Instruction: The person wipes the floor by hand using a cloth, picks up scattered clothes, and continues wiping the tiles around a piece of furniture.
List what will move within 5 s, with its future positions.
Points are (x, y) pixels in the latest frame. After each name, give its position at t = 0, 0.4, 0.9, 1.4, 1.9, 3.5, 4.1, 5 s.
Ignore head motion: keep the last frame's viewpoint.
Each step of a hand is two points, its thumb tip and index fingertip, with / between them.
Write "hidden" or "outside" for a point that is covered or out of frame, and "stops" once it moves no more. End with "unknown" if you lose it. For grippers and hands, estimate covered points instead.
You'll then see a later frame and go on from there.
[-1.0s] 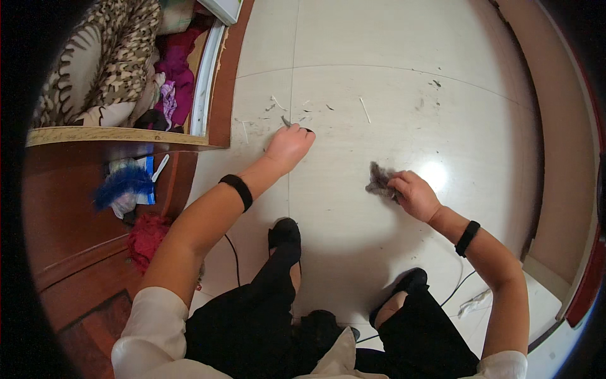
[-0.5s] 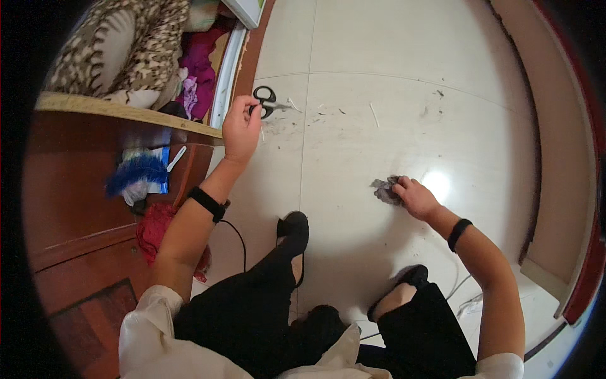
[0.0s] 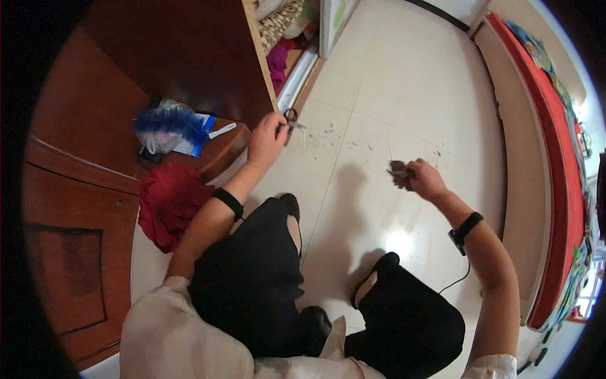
black-handled scissors: (291, 125) (265, 163) (265, 169) (259, 175) (262, 173) (255, 169) (245, 174) (234, 175)
gray cleaning cloth: (401, 174) (292, 169) (280, 172) (318, 118) (369, 104) (364, 89) (337, 172) (316, 196)
left hand: (286, 128)/(283, 124) (265, 170)/(263, 168) (267, 183)/(267, 183) (263, 188)/(261, 188) (268, 185)/(267, 185) (256, 179)/(256, 174) (245, 180)/(245, 176) (233, 183)/(233, 179)
right hand: (407, 179)/(406, 172) (304, 176)/(299, 171) (288, 182)/(284, 176) (316, 134)/(315, 130) (361, 115)/(362, 110) (356, 109)/(356, 103) (352, 185)/(342, 173) (325, 202)/(321, 198)

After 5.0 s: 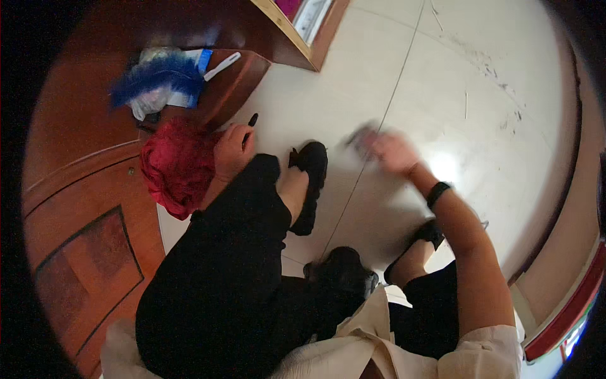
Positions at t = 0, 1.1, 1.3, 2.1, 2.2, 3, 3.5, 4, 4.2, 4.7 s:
black-handled scissors: (251, 124) (282, 115) (286, 116) (363, 60) (359, 65) (323, 50) (303, 32) (318, 32) (314, 26) (299, 34)
gray cleaning cloth: (365, 141) (559, 150) (533, 228) (547, 132) (537, 182) (489, 242) (514, 234) (511, 191) (538, 192) (511, 190)
left hand: (251, 134)/(250, 129) (276, 131)/(275, 128) (278, 135)/(270, 130) (354, 69)/(355, 66) (349, 73)/(351, 69) (321, 55)/(319, 50) (301, 35)/(299, 32) (313, 35)/(314, 30) (309, 33)/(308, 27) (294, 39)/(293, 33)
right hand: (376, 150)/(371, 143) (569, 169)/(568, 159) (535, 239)/(534, 235) (541, 152)/(549, 141) (528, 194)/(537, 187) (486, 238)/(493, 244) (504, 237)/(517, 239) (502, 194)/(511, 190) (530, 201)/(538, 202) (503, 191)/(510, 187)

